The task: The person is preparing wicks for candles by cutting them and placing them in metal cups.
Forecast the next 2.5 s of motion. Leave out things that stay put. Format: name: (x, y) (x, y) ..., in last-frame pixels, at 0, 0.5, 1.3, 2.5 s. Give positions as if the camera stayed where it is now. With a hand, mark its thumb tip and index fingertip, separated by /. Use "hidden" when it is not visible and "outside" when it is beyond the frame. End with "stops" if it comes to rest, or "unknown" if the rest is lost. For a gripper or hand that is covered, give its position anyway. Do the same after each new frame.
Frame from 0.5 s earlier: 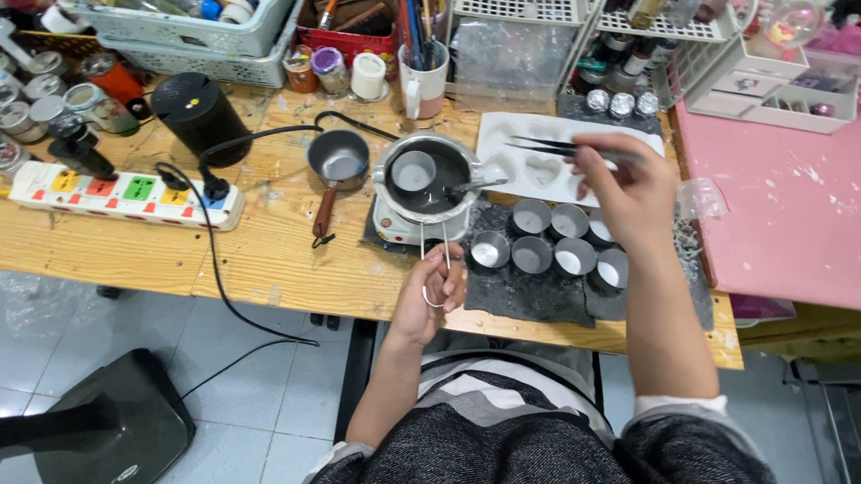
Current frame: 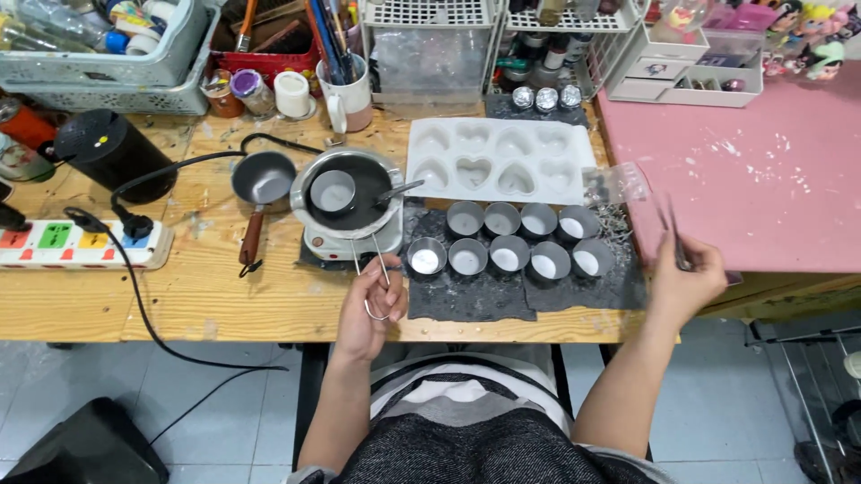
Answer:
black metal tweezers: (673, 231) (648, 219) (642, 230) (642, 230)
metal spoon: (397, 191) (397, 191) (394, 186) (365, 179)
small metal cup: (332, 191) (332, 191) (332, 191) (356, 212)
right hand: (664, 233)/(678, 234) (648, 228)/(664, 223) (417, 170)/(408, 169) (431, 165)/(421, 162)

